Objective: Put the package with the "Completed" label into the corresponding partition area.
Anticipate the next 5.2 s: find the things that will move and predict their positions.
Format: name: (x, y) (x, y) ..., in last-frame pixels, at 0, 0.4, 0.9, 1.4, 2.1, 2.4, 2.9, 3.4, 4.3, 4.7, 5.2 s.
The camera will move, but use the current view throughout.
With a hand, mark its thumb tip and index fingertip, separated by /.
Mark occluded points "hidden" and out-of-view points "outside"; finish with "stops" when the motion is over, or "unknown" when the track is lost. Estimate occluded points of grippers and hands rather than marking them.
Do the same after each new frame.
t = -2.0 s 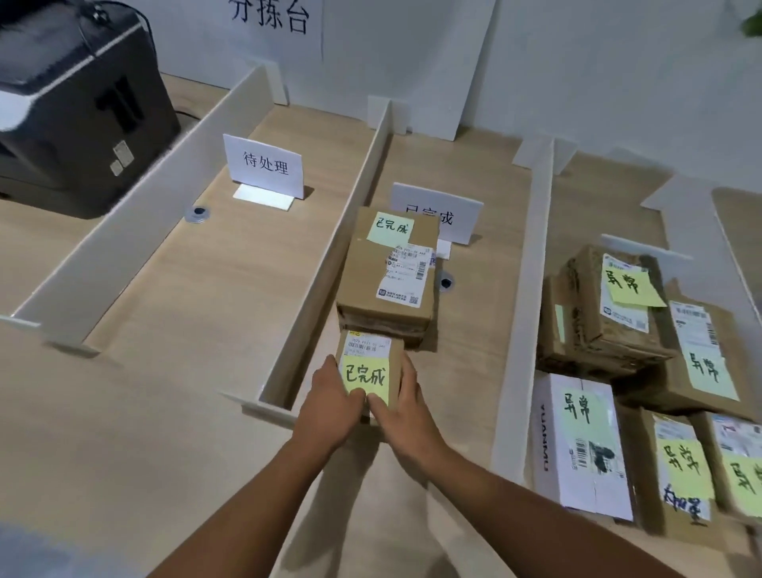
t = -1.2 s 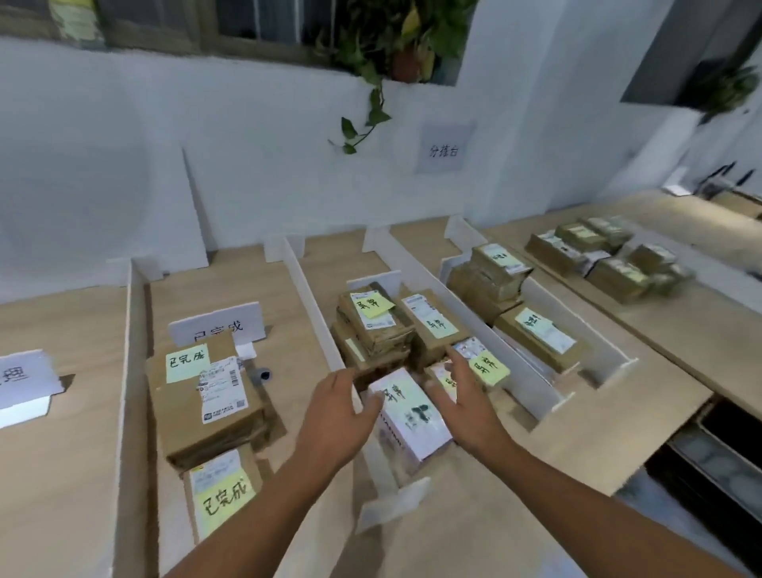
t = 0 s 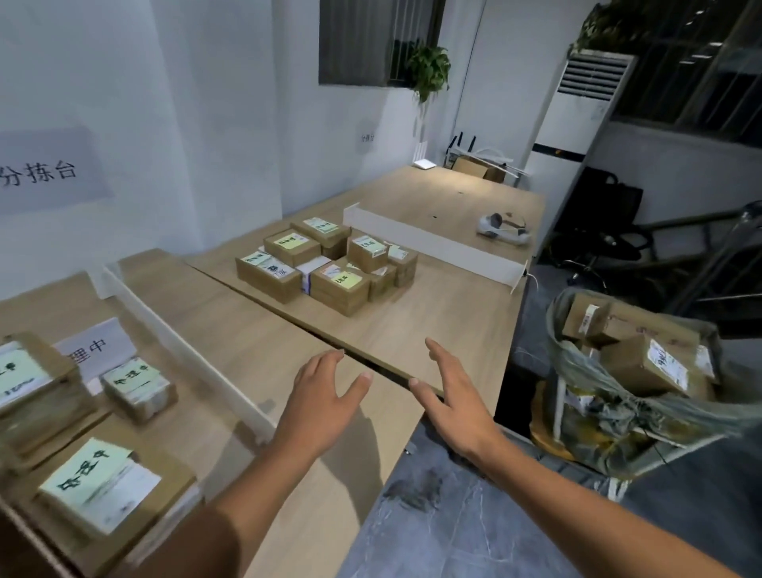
small cardboard box with green Completed note: (368, 251) (368, 251) (368, 251) (368, 251) (386, 225) (402, 217) (366, 313) hidden hidden hidden hidden
left hand: (365, 370)/(342, 348) (428, 291)/(405, 284) (425, 252)/(402, 249) (374, 241)/(355, 242) (395, 224)/(379, 219) (425, 218)/(407, 205) (424, 315)/(397, 295) unknown
right hand: (414, 376)/(426, 336) (459, 293)/(463, 270) (448, 238)/(443, 225) (387, 234)/(386, 227) (404, 222)/(397, 208) (424, 220)/(412, 199) (408, 308)/(360, 266) unknown

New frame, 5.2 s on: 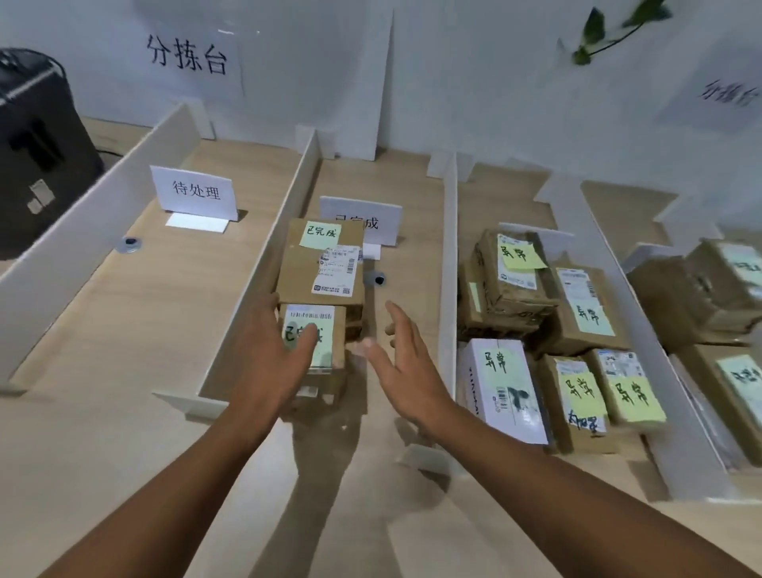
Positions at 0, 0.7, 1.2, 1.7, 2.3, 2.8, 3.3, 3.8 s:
left hand: (315, 322)/(293, 294) outside outside outside outside outside outside outside
right hand: (366, 336)/(387, 297) outside outside outside outside outside outside outside

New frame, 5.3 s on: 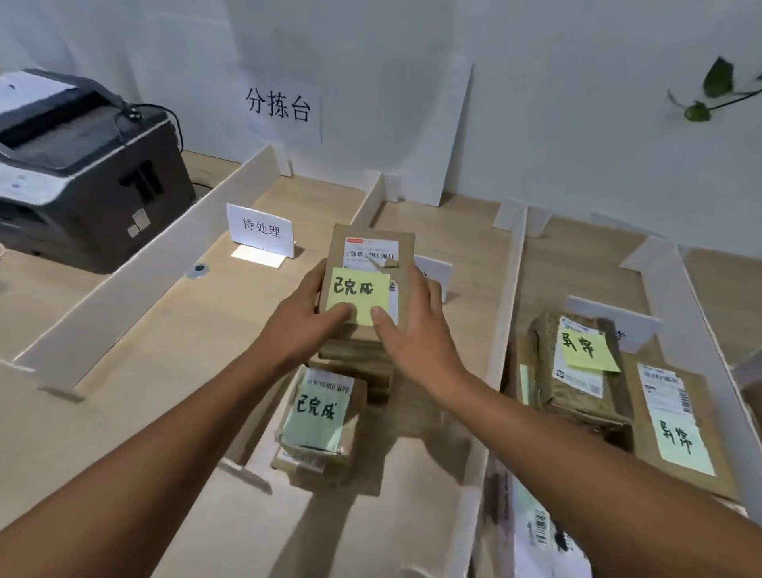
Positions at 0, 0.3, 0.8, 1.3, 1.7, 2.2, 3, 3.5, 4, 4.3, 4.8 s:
cardboard box with yellow Completed note and red logo label: (368, 280) (358, 292) stops
left hand: (350, 307)/(346, 259) (340, 297)/(341, 265) (396, 278)/(372, 226) unknown
right hand: (376, 307)/(404, 253) (360, 305)/(390, 266) (443, 316)/(471, 272) unknown

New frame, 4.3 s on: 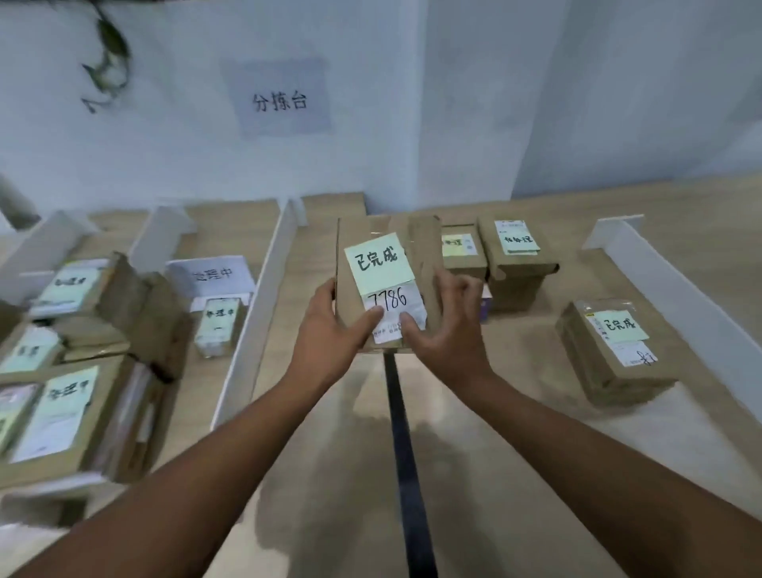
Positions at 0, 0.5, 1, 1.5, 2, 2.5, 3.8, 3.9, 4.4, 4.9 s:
cardboard box with green Completed note marked 7786: (388, 281) outside outside outside outside outside outside stops
left hand: (379, 308)/(350, 279) outside outside outside outside outside outside outside outside outside/(386, 498)
right hand: (405, 318)/(433, 270) outside outside outside outside outside outside outside outside outside

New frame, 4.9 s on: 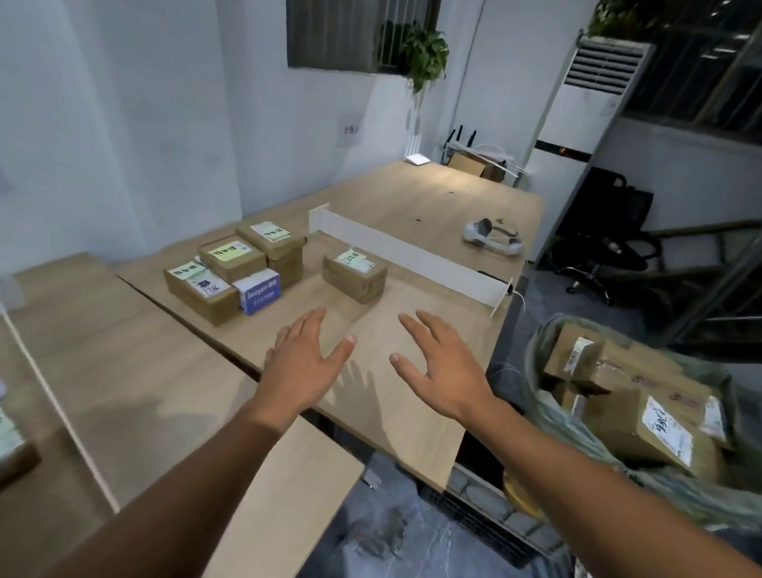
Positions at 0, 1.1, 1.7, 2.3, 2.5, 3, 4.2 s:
clear-taped cardboard box with green Completed note: (355, 274) (355, 274) (353, 264) (355, 256) (327, 291) hidden hidden
left hand: (351, 334)/(321, 304) (366, 258)/(340, 260) (360, 265)/(339, 255) (371, 277)/(334, 248) (346, 324)/(308, 274) unknown
right hand: (396, 351)/(405, 312) (382, 254)/(382, 244) (367, 262)/(368, 247) (384, 265)/(373, 226) (357, 302)/(334, 251) unknown

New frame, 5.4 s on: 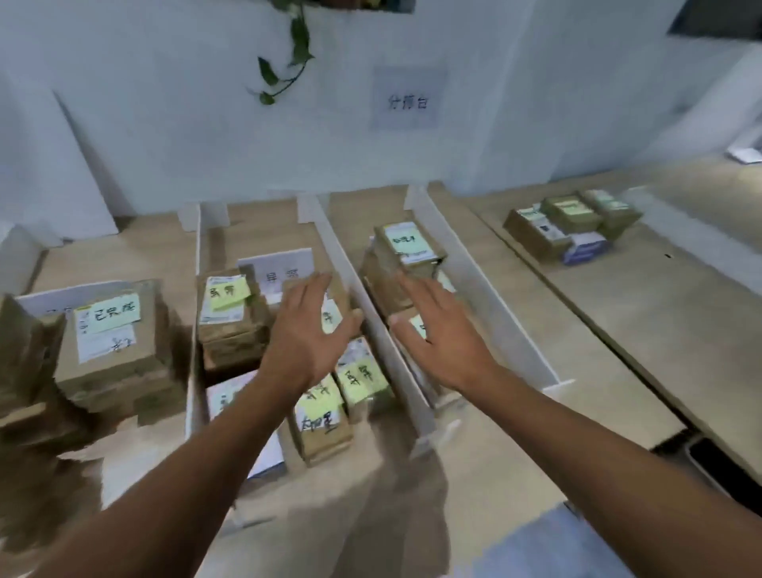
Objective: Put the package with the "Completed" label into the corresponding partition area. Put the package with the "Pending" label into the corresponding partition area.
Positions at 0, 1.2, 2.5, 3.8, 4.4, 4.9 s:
large cardboard box with green Pending note: (608, 206) (608, 206) (626, 198) (531, 321) (358, 369) outside
left hand: (357, 311)/(328, 273) (757, 259)/(716, 237) (645, 199)/(620, 187) unknown
right hand: (393, 315)/(401, 275) outside (660, 194)/(661, 186) (606, 321)/(589, 281) (400, 356)/(375, 311) outside

